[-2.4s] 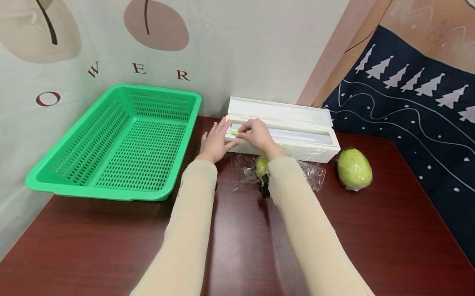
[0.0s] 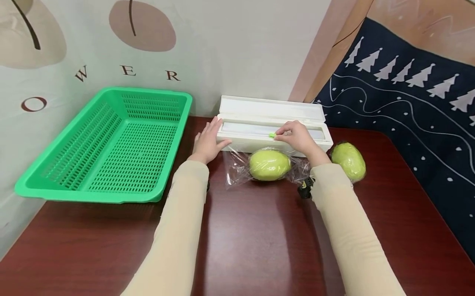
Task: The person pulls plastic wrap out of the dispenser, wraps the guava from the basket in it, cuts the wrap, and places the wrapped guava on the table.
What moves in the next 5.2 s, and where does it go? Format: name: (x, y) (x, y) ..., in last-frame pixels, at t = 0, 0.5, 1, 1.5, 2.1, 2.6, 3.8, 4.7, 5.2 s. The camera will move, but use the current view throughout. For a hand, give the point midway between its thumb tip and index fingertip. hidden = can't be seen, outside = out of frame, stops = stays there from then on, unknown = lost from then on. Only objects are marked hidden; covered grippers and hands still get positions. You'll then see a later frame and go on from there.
small green cutter slider: (272, 135) (274, 135) (289, 136) (305, 137) (308, 137) (322, 139) hidden (329, 140) (329, 140)
right hand: (267, 136) (271, 136) (287, 137) (304, 138) (307, 138) (321, 140) (308, 146) (269, 166) (265, 163)

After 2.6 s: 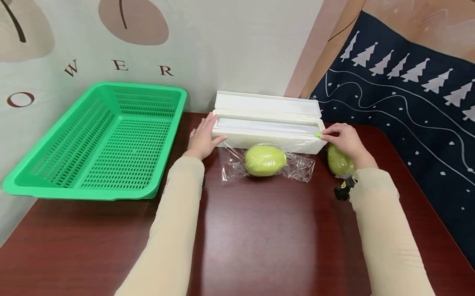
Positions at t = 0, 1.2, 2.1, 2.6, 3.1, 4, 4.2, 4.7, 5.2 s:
right hand: (317, 136) (304, 142) (264, 162) (261, 159) (264, 155) (266, 155) (265, 155) (266, 153) (308, 137)

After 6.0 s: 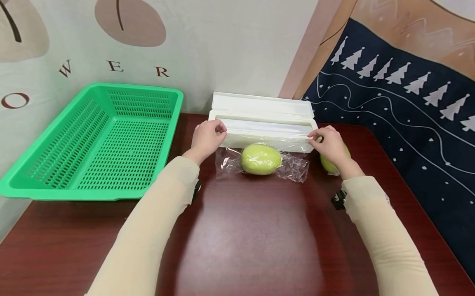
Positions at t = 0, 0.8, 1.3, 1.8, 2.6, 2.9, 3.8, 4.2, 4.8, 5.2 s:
left hand: (218, 132) (220, 135) (223, 153) unknown
right hand: (304, 139) (307, 148) (304, 157) (297, 163) (265, 156) (261, 159) unknown

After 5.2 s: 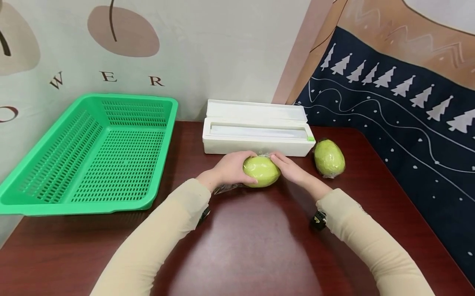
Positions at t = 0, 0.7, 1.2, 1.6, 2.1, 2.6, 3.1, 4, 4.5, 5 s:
left hand: (251, 170) (251, 169) (251, 168) (241, 165) (223, 161) (223, 166) (231, 159) (229, 154) (248, 170) (251, 169)
right hand: (262, 156) (266, 144) (258, 167) (260, 169) (261, 169) (260, 170) (259, 170) (259, 170) (258, 170) (254, 172)

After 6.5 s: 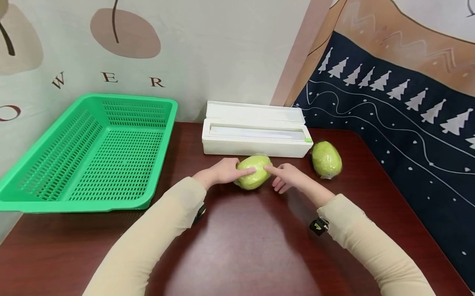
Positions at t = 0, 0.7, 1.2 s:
green guava: (253, 172) (251, 173) (269, 176)
clear plastic wrap sheet: (253, 172) (251, 174) (269, 176)
left hand: (241, 172) (239, 163) (257, 169)
right hand: (262, 173) (255, 166) (271, 165)

